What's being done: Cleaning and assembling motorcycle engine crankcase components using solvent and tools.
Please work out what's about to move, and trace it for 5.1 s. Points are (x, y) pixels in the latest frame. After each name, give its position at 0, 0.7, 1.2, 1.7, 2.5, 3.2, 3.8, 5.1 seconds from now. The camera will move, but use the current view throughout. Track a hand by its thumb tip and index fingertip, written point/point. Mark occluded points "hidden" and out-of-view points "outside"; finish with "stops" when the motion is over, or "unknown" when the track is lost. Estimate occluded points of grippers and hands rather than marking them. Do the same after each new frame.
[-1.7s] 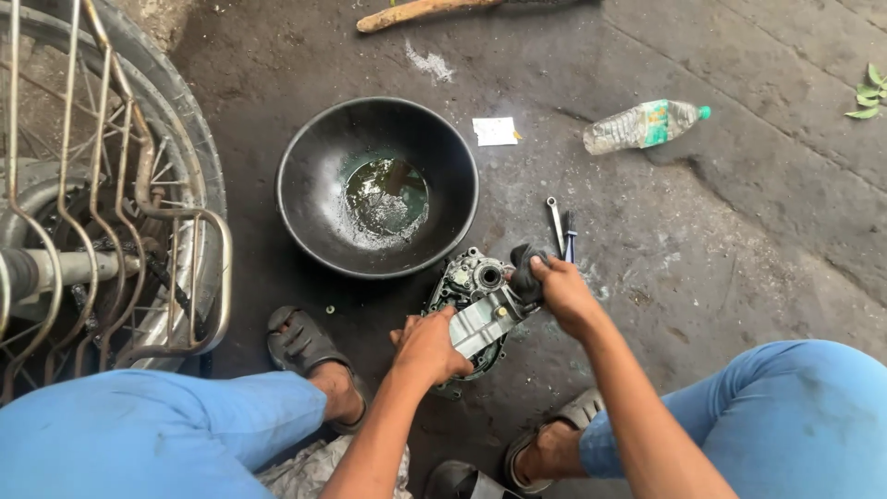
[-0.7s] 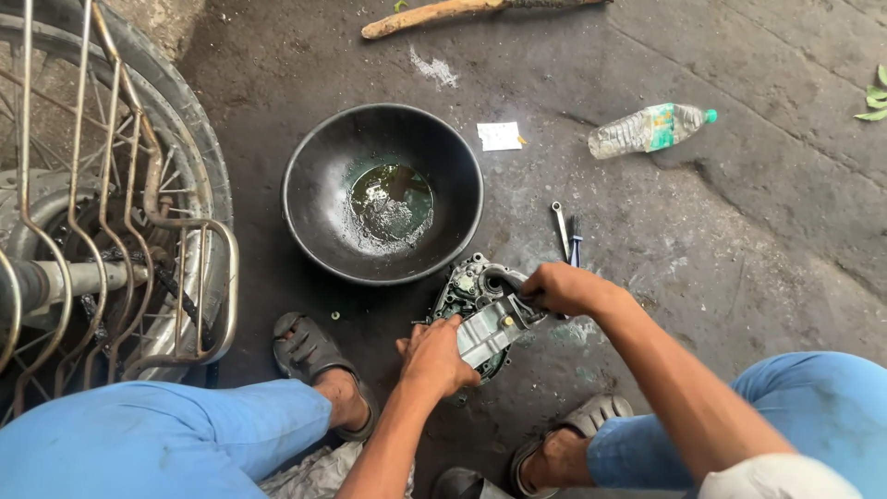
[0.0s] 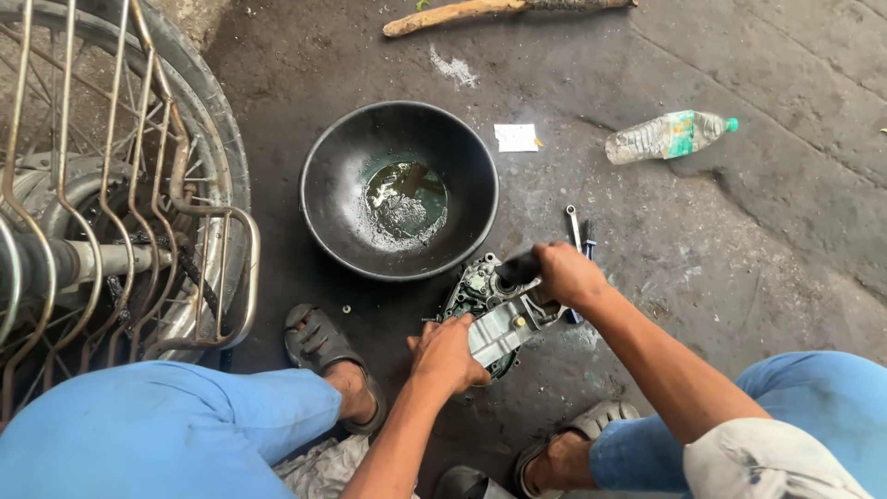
dark cleaning rag: (521, 270) (528, 274) (529, 262) (538, 242) (520, 279) (546, 256) (523, 288) (604, 210)
right hand: (540, 282)/(537, 269) (536, 278)/(531, 268) (539, 269)/(539, 259) (546, 262)/(539, 243) (549, 295)/(535, 277) (566, 270)/(553, 253) (547, 295)/(527, 277) (604, 253)/(596, 218)

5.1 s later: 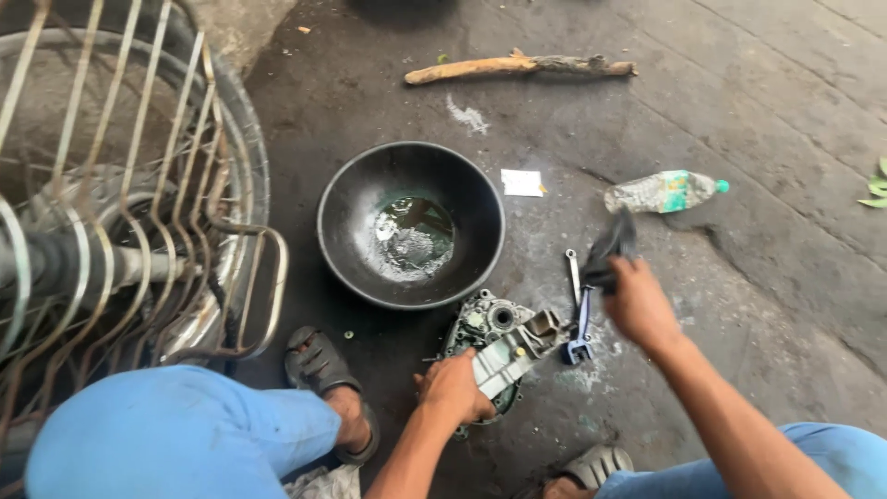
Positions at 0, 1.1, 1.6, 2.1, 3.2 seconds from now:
dark cleaning rag: (610, 252) (548, 369) (571, 398) (541, 378) (542, 410)
right hand: (608, 293)/(601, 259) (531, 383)/(532, 385) (568, 380)/(562, 396) (531, 388)/(541, 367) (491, 471)/(506, 457)

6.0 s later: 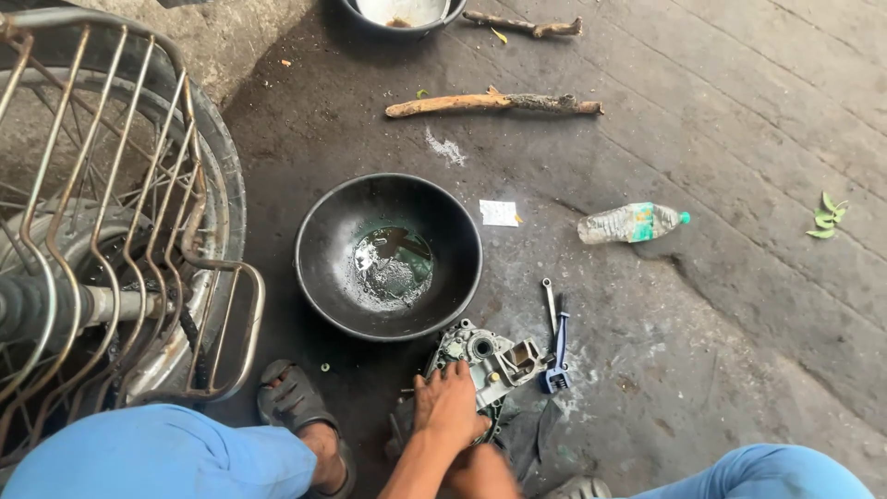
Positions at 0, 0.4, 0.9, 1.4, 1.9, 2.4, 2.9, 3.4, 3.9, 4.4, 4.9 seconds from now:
flat dark metal scraper blade: hidden (567, 402) (560, 378) (557, 371) (557, 367) (556, 369) (552, 369) (556, 365) (557, 366) (576, 400) (544, 382)
right hand: (457, 493)/(471, 493) (591, 390)/(606, 391) (540, 378)/(545, 380) (541, 374)/(540, 377) (542, 370)/(544, 374) (542, 373)/(545, 376) (539, 375)/(542, 380) (542, 369)/(547, 376) (544, 371)/(550, 376) (554, 393)/(560, 399) (531, 385)/(538, 389)

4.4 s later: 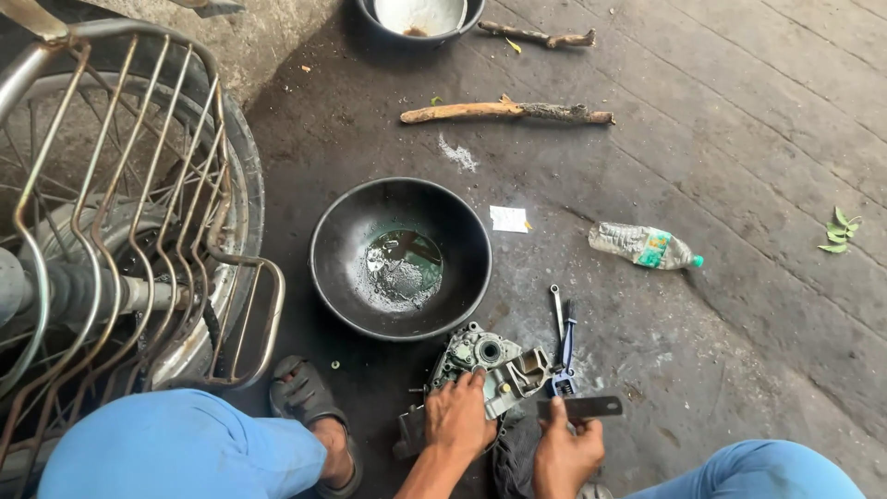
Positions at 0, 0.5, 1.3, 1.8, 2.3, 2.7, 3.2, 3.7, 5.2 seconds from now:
flat dark metal scraper blade: (581, 408) (550, 388) (561, 384) (559, 393) (544, 382) (539, 387) (561, 395) (552, 423) (559, 406)
right hand: (560, 400)/(565, 405) (536, 390)/(543, 395) (542, 380)/(546, 389) (544, 389)/(549, 390) (534, 385)/(539, 385) (530, 383)/(532, 384) (540, 378)/(551, 384) (538, 404)/(540, 420) (545, 394)/(543, 393)

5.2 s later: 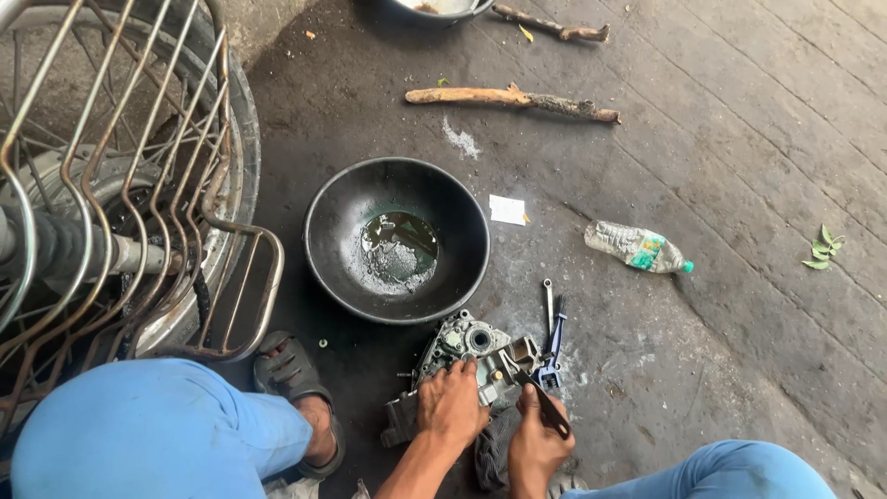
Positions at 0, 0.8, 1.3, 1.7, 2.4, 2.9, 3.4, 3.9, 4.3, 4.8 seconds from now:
flat dark metal scraper blade: (545, 403) (529, 402) (530, 413) (537, 411) (557, 392) (527, 389) (520, 386) (523, 388) (520, 392) (524, 414)
right hand: (532, 390)/(529, 389) (518, 386)/(522, 381) (522, 398)/(527, 403) (525, 393)/(529, 393) (548, 390)/(547, 393) (530, 394)/(530, 406) (519, 388)/(519, 404) (524, 391)/(528, 398) (516, 413)/(521, 405) (506, 432)/(509, 426)

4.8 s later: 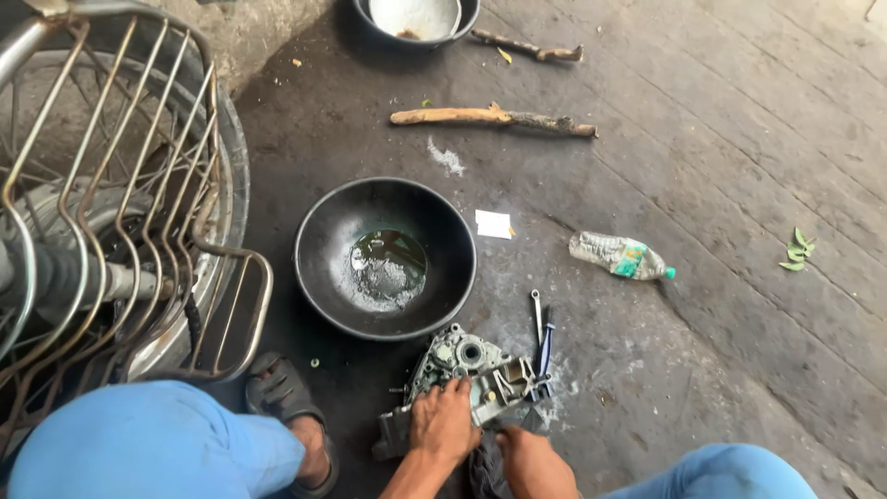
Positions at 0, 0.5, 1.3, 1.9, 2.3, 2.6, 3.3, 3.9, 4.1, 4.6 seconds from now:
flat dark metal scraper blade: (518, 423) (561, 404) (545, 389) stops
right hand: (501, 440)/(504, 435) (554, 399)/(549, 401) (535, 388)/(535, 390) (534, 387)/(534, 390) (524, 384)/(526, 388) stops

